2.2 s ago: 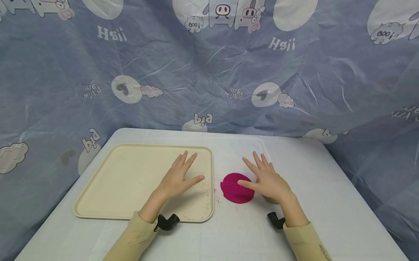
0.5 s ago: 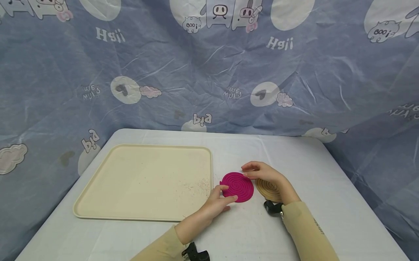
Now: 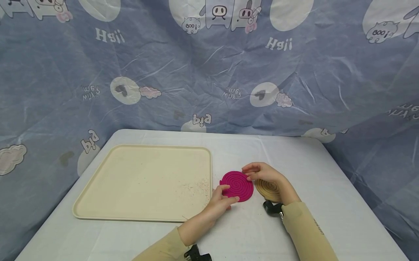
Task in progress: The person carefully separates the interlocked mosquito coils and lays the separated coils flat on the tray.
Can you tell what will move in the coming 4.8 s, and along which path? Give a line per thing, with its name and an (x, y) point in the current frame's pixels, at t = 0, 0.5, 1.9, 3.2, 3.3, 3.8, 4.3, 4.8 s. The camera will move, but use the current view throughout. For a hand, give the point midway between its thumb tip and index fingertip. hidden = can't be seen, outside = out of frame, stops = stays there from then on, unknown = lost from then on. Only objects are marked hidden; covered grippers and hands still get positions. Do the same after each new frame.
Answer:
interlocked pink mosquito coils: (236, 186) (239, 186) (216, 172) (212, 171) stops
left hand: (239, 193) (239, 192) (209, 168) (212, 168) (212, 168) (214, 166) stops
right hand: (250, 174) (251, 175) (237, 169) (227, 167) (226, 166) (223, 162) (221, 166) (220, 166)

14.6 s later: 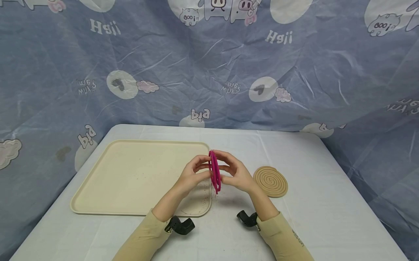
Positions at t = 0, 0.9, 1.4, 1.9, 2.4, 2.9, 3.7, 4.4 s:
interlocked pink mosquito coils: (215, 171) (216, 170) (217, 168) (217, 166) (214, 163) (212, 164) (211, 180) (212, 181)
left hand: (217, 166) (217, 164) (214, 162) (212, 160) (212, 161) (210, 160) (208, 163) (208, 165)

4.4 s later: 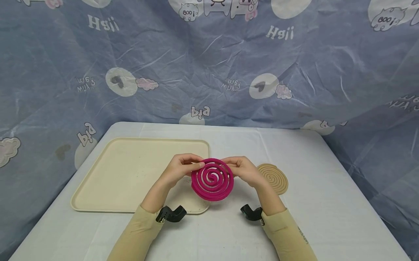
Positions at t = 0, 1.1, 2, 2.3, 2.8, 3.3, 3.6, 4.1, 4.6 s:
interlocked pink mosquito coils: (212, 179) (213, 179) (214, 186) (215, 190) (213, 186) (214, 180) (214, 167) (210, 150) (208, 153)
left hand: (208, 163) (209, 162) (213, 167) (214, 171) (212, 167) (210, 163) (204, 155) (194, 147) (197, 150)
right hand: (225, 167) (225, 168) (224, 172) (225, 175) (225, 172) (226, 169) (230, 161) (232, 160) (232, 158)

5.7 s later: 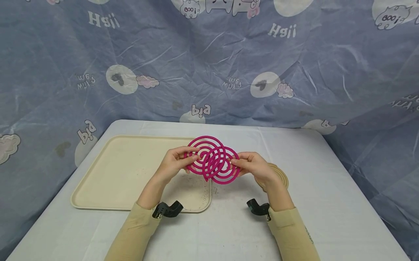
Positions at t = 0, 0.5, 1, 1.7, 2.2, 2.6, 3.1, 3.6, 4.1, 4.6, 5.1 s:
interlocked pink mosquito coils: (213, 160) (211, 163) (211, 152) (213, 166) (211, 157) (215, 171) (215, 154) (216, 169) (214, 155) (214, 166) (214, 160)
left hand: (202, 154) (201, 156) (198, 147) (202, 156) (199, 151) (204, 166) (202, 151) (204, 164) (200, 149) (202, 163) (201, 154)
right hand: (235, 164) (235, 166) (237, 155) (235, 161) (237, 151) (239, 155) (243, 144) (240, 157) (242, 145) (240, 153) (240, 151)

